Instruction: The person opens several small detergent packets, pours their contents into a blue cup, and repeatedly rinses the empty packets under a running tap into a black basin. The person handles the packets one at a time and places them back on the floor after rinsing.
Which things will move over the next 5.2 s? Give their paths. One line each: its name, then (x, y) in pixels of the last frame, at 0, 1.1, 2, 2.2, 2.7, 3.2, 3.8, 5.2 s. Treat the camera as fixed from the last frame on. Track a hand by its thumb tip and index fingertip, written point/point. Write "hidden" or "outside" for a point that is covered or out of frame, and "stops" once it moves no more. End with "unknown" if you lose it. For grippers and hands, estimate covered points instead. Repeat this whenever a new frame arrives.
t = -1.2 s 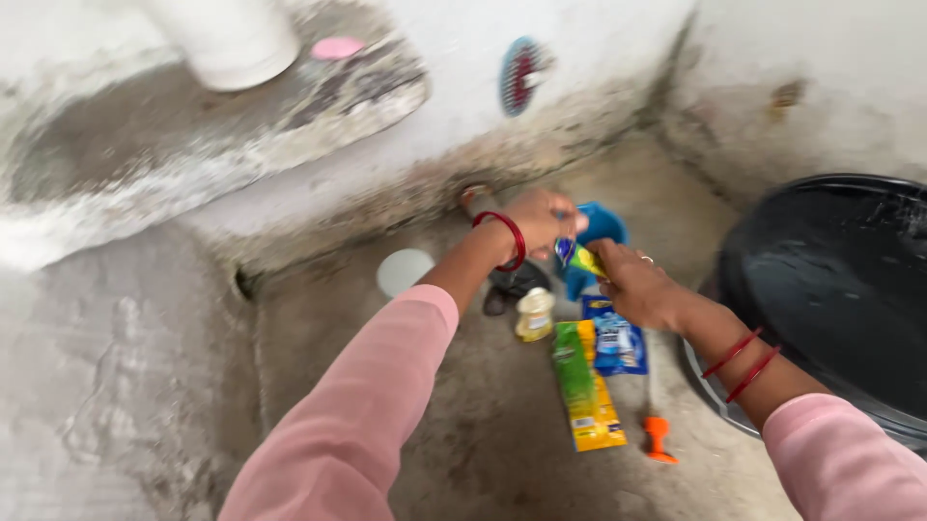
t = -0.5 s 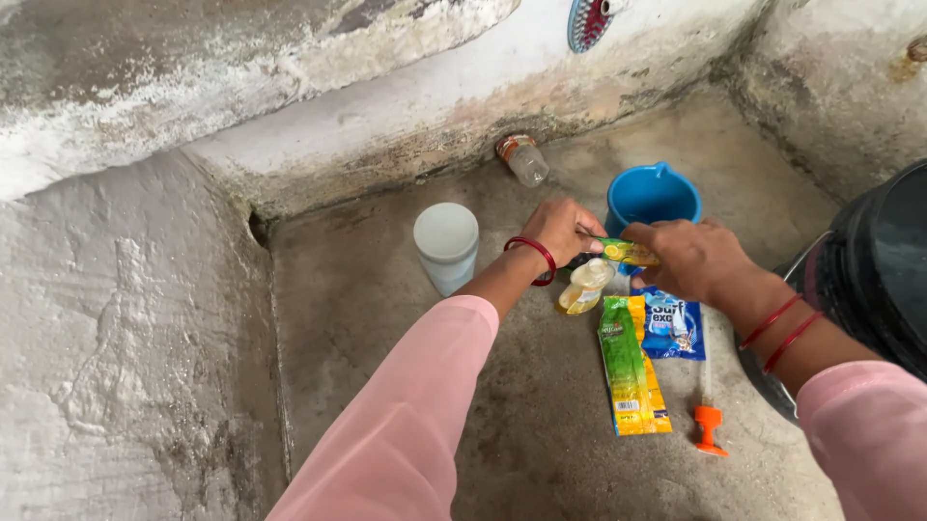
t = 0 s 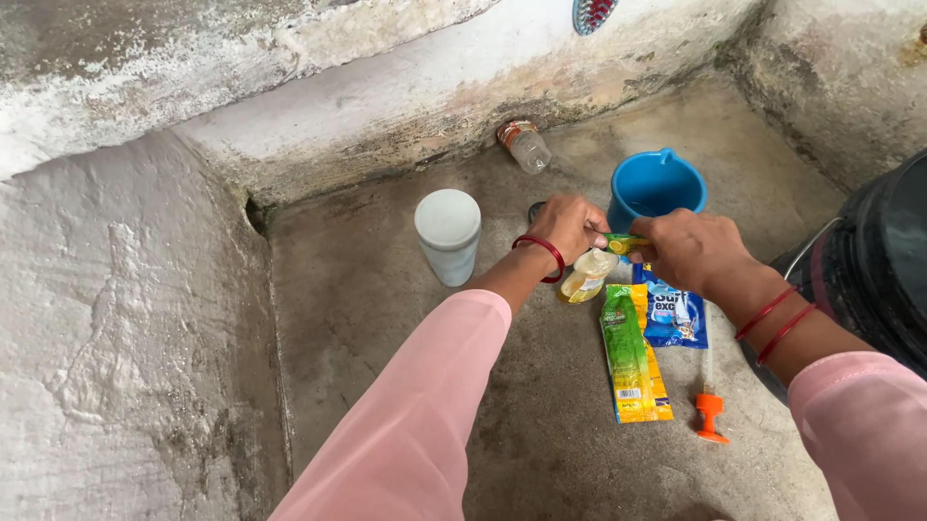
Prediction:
green and yellow Selfcare sachet: (632, 245) (631, 247) (632, 236) (631, 235) (635, 235) (639, 237) (688, 238) outside
left hand: (603, 241)/(608, 230) (606, 239)/(612, 232) (605, 244)/(613, 229) (601, 240)/(610, 230) (608, 234)/(610, 228) (613, 237)/(599, 228) (578, 256)/(585, 256) outside
right hand: (636, 257)/(636, 240) (642, 258)/(640, 245) (618, 250)/(622, 237) (617, 250)/(617, 237) (618, 244)/(632, 236) (630, 237)/(636, 238) (675, 217)/(673, 212) outside

